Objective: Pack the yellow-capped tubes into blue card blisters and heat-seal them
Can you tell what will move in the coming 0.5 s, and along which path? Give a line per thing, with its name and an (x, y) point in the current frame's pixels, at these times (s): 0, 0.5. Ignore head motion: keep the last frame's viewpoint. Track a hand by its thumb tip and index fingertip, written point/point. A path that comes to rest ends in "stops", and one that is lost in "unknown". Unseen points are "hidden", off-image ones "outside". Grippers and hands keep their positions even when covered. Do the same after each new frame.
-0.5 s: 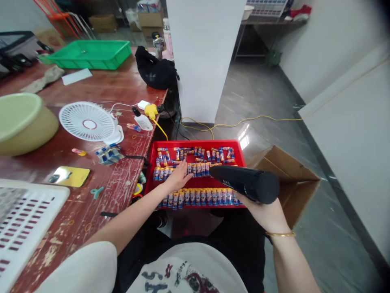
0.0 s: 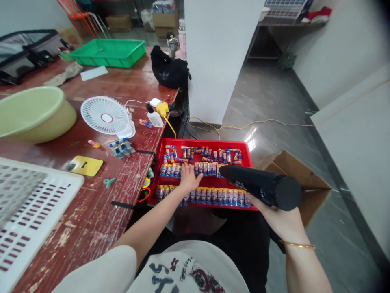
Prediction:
black heat gun: (266, 187) (286, 152)
right hand: (250, 196)/(257, 184) (264, 168)/(270, 165)

